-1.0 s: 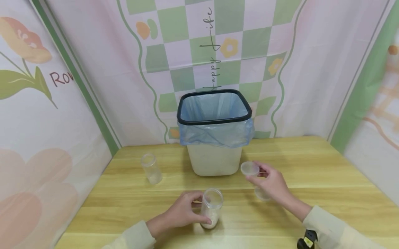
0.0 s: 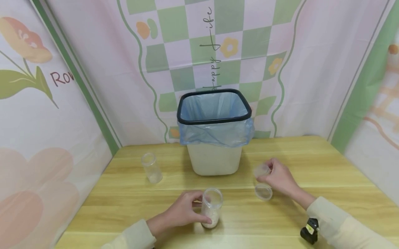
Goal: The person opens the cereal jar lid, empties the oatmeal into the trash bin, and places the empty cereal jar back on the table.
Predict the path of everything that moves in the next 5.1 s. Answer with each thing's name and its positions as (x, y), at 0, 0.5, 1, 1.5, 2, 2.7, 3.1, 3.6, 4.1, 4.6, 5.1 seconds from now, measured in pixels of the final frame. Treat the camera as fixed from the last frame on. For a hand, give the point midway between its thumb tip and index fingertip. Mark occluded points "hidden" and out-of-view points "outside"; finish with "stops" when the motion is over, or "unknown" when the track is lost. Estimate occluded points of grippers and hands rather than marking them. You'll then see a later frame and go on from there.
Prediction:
left hand: (219, 212) (219, 211) (219, 211) (220, 211) (221, 211) (223, 210) (224, 208) (225, 207) (226, 207) stops
right hand: (269, 172) (269, 172) (267, 169) (266, 173) (266, 174) (255, 173) (241, 184) (232, 196) (226, 198) (223, 198) (222, 199)

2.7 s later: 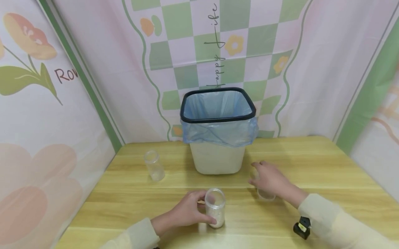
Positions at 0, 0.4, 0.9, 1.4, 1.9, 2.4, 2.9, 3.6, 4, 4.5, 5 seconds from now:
clear plastic cereal jar: (215, 207) (216, 207) (217, 207) (219, 207) (220, 206) (220, 206) (221, 206) (223, 204) (226, 201) (231, 196) (236, 190)
left hand: (226, 209) (227, 208) (227, 206) (229, 207) (230, 205) (231, 205) (231, 205) (224, 203) (214, 189) (195, 156) (186, 128)
right hand: (259, 173) (244, 184) (235, 196) (229, 198) (226, 198) (224, 198) (224, 199) (227, 197) (230, 194) (234, 188) (240, 182)

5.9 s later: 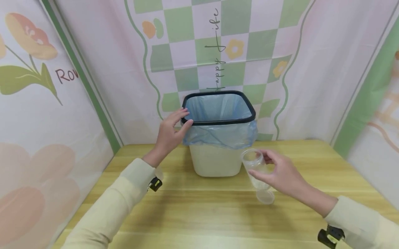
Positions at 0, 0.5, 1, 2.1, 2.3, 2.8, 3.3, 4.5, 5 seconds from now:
clear plastic cereal jar: (257, 169) (270, 142) (269, 114) (247, 95) (247, 94) (246, 94) (243, 94) (242, 93) (240, 92)
right hand: (260, 162) (274, 138) (272, 111) (250, 94) (249, 94) (248, 95) (247, 97) (242, 96) (241, 96)

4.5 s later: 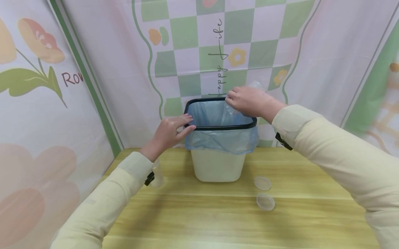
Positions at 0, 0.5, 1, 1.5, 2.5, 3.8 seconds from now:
clear plastic cereal jar: (244, 99) (242, 98) (240, 98) (235, 96) (230, 95) (228, 95)
right hand: (243, 102) (243, 102) (242, 103) (237, 102) (234, 104) (231, 105)

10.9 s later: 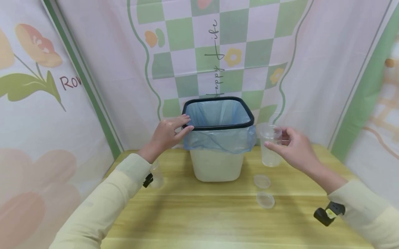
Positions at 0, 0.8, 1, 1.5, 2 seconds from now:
clear plastic cereal jar: (271, 145) (259, 173) (255, 180) (247, 191) (243, 196)
right hand: (278, 137) (267, 165) (262, 172) (255, 186) (251, 192)

